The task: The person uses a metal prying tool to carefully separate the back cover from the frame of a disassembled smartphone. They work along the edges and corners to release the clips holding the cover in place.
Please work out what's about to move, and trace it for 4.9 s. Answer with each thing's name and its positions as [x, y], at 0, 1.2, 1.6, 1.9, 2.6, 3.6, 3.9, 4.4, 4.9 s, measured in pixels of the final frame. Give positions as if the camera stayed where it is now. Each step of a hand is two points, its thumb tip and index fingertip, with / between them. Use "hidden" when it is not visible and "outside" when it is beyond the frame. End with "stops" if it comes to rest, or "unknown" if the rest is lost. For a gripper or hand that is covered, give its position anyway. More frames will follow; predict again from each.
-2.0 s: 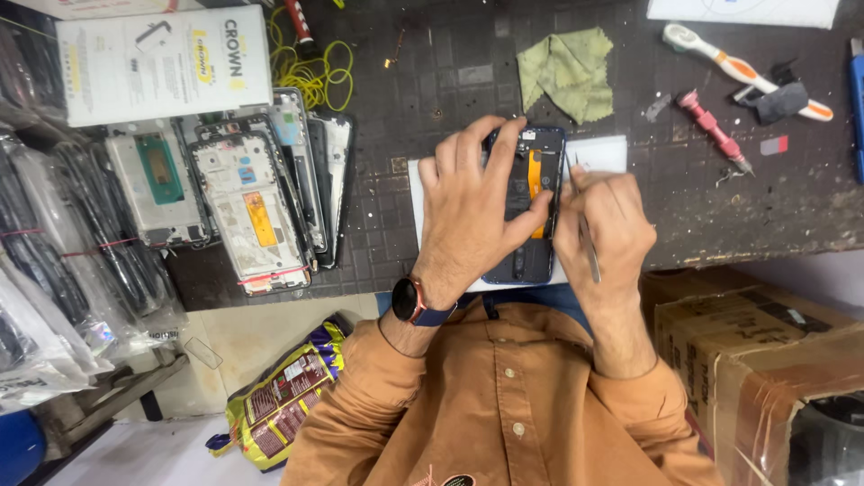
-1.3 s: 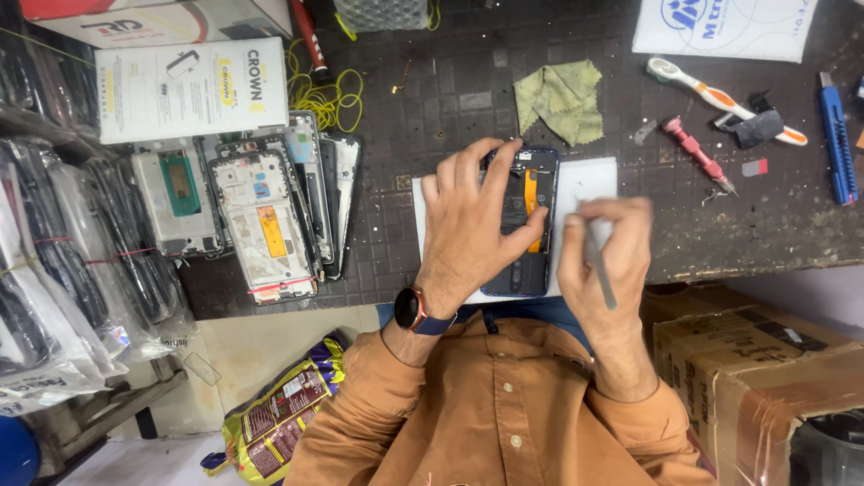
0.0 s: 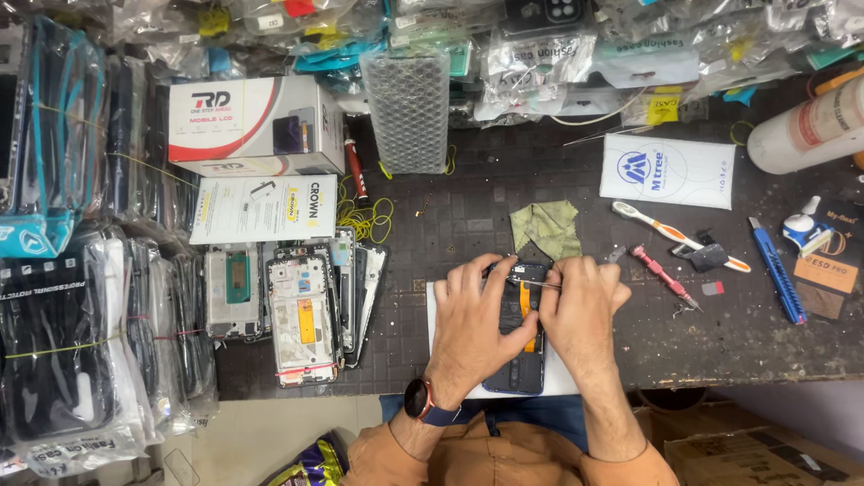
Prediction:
opened blue smartphone with orange flex cable: [517, 328] [508, 366] [511, 385] [514, 366] [522, 338] [512, 344] stops
metal tweezers used as pry tool: [556, 286] [575, 283] [592, 292] [662, 324] [729, 376] [609, 428] [596, 415] [593, 409] [588, 406]
left hand: [533, 318]/[509, 259] [510, 335]/[486, 290] [524, 343]/[467, 257] [555, 377]/[583, 292] [572, 338]/[588, 301] [569, 338]/[575, 311] stops
right hand: [551, 277]/[554, 273] [567, 277]/[563, 284] [575, 287]/[574, 295] [654, 316]/[643, 313] [691, 363]/[685, 337] [590, 397]/[608, 408] [581, 379]/[594, 398] [576, 372]/[591, 388] [572, 370]/[589, 387]

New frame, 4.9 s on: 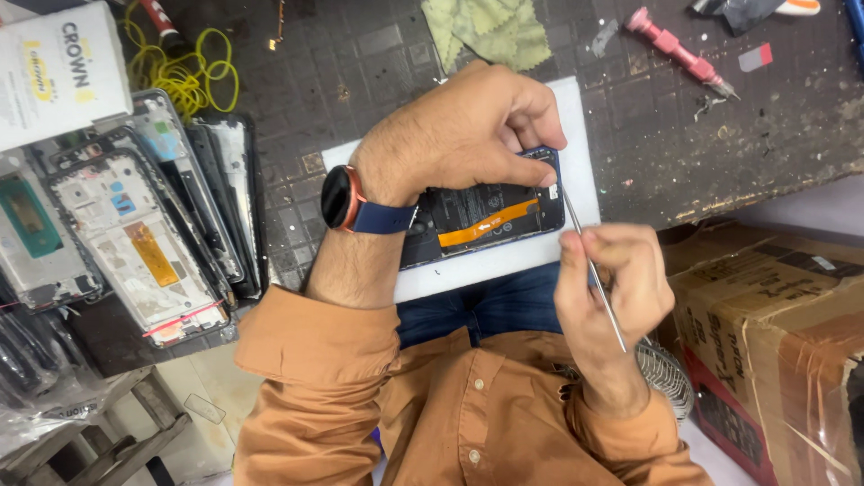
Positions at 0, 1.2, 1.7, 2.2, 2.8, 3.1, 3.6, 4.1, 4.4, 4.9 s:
metal tweezers used as pry tool: [593, 270] [581, 243] [594, 295] [593, 294] [611, 280] [609, 269] [602, 274] [594, 272] [593, 271] [604, 295]
right hand: [566, 227]/[592, 245] [551, 191]/[573, 215] [566, 249]/[590, 266] [562, 249]/[589, 265] [581, 248]/[612, 239] [581, 231]/[610, 235] [576, 228]/[608, 240] [568, 219]/[590, 236] [568, 219]/[593, 237] [573, 246]/[603, 260]

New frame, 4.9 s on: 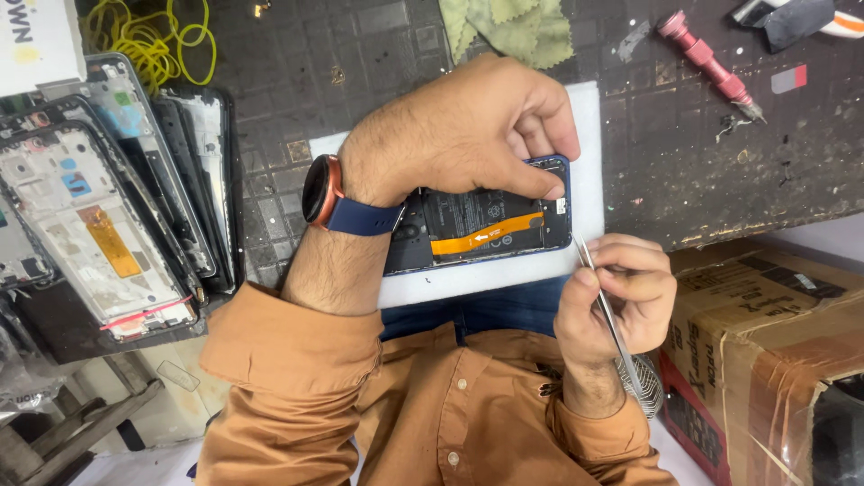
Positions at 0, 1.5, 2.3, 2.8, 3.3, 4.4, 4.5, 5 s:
metal tweezers used as pry tool: [607, 315] [567, 305] [578, 315] [568, 317] [570, 315] [571, 314] [571, 312] [611, 329]
right hand: [580, 260]/[610, 276] [557, 260]/[578, 287] [560, 272]/[584, 289] [564, 259]/[577, 283] [563, 252]/[575, 276] [566, 246]/[574, 273] [567, 245]/[575, 271] [577, 284]/[618, 282]

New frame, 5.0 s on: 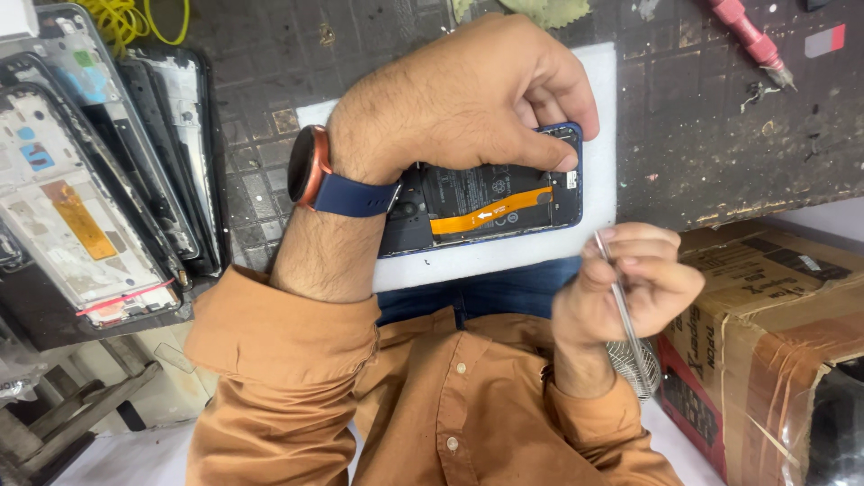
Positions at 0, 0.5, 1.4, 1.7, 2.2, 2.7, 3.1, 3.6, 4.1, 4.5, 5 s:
metal tweezers used as pry tool: [622, 309] [669, 289] [654, 260] [609, 243] [581, 212] [587, 209] [587, 203] [587, 208] [587, 203] [588, 198] [600, 202]
left hand: [565, 165]/[588, 129] [569, 163]/[586, 127] [577, 203]/[580, 143] [571, 187]/[570, 132] [569, 187]/[575, 131] [566, 184]/[564, 133] stops
right hand: [588, 262]/[630, 260] [645, 260]/[660, 243] [655, 272]/[674, 257] [591, 237]/[600, 240] [576, 213]/[589, 220] [578, 208]/[587, 218] [575, 204]/[586, 216] [577, 211]/[587, 221] [573, 203]/[584, 216] [574, 199]/[588, 215] [591, 198]/[599, 207]

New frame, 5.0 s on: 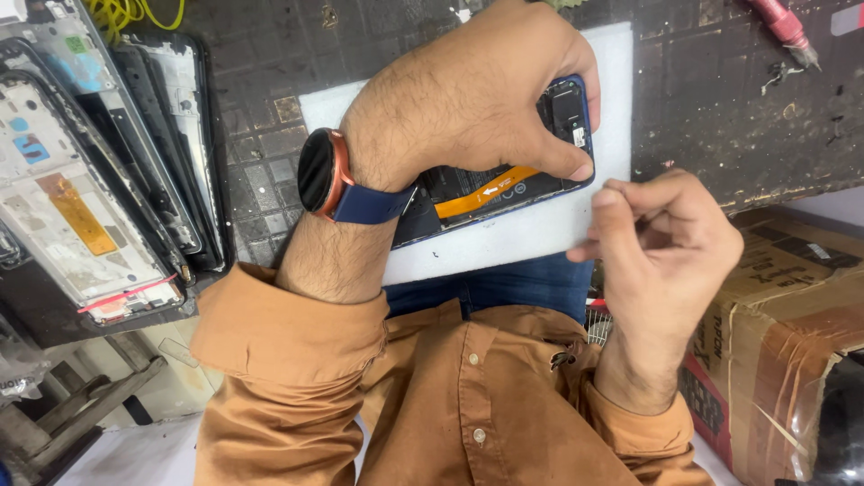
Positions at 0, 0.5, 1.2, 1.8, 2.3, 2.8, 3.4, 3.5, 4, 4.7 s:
metal tweezers used as pry tool: [613, 190] [775, 241] [696, 154] [792, 190] [718, 225] [632, 262] [623, 251] [629, 272] [624, 252] [633, 279]
left hand: [577, 168]/[580, 115] [584, 170]/[585, 117] [576, 173]/[580, 116] [578, 174]/[580, 117] [564, 140]/[590, 109] [566, 147]/[580, 112] [563, 152]/[573, 119] [578, 149]/[590, 114] [564, 147]/[578, 117] [575, 150]/[588, 112]
right hand: [604, 186]/[612, 195] [755, 242]/[776, 242] [737, 207]/[765, 172] [756, 219]/[752, 213] [651, 184]/[703, 177] [594, 204]/[620, 213] [590, 188]/[615, 209] [590, 201]/[617, 221] [588, 180]/[611, 203] [584, 203]/[607, 217]

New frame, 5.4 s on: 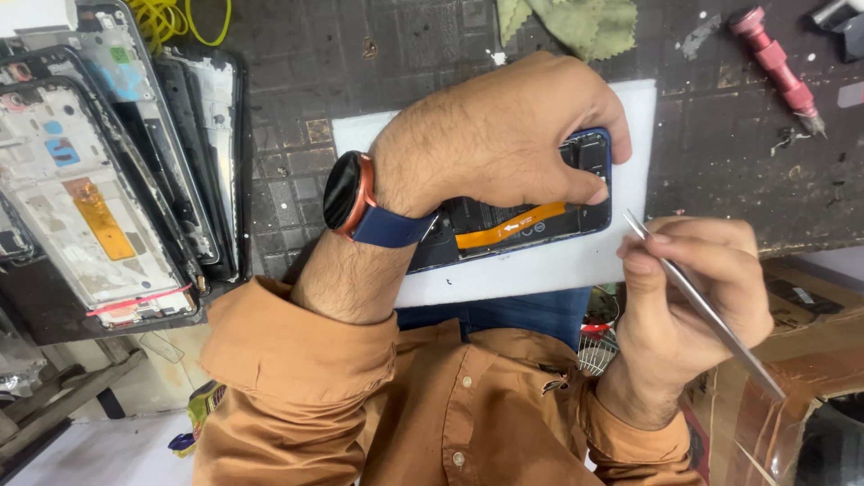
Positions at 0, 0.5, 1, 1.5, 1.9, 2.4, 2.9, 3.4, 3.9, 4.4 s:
opened blue smartphone with orange flex cable: [494, 205] [495, 207] [493, 203] [492, 205] [493, 203] [492, 205] [490, 205] [497, 197] [583, 160] [631, 100]
metal tweezers used as pry tool: [702, 304] [670, 289] [657, 303] [636, 301] [648, 305] [645, 306] [638, 300] [671, 311] [739, 326] hidden
left hand: [598, 197]/[615, 150] [599, 196]/[618, 152] [606, 195]/[625, 156] [597, 191]/[612, 160] [599, 196]/[618, 164] [601, 195]/[616, 159] [601, 191]/[617, 156] [599, 187]/[616, 152] [633, 94]/[622, 75] outside
right hand: [625, 248]/[661, 244] [633, 228]/[665, 237] [624, 243]/[650, 255] [612, 229]/[628, 251] [614, 233]/[639, 251] [613, 225]/[635, 247] [608, 211]/[627, 230] [638, 240]/[658, 249] [704, 285]/[698, 269] [599, 294]/[630, 245]

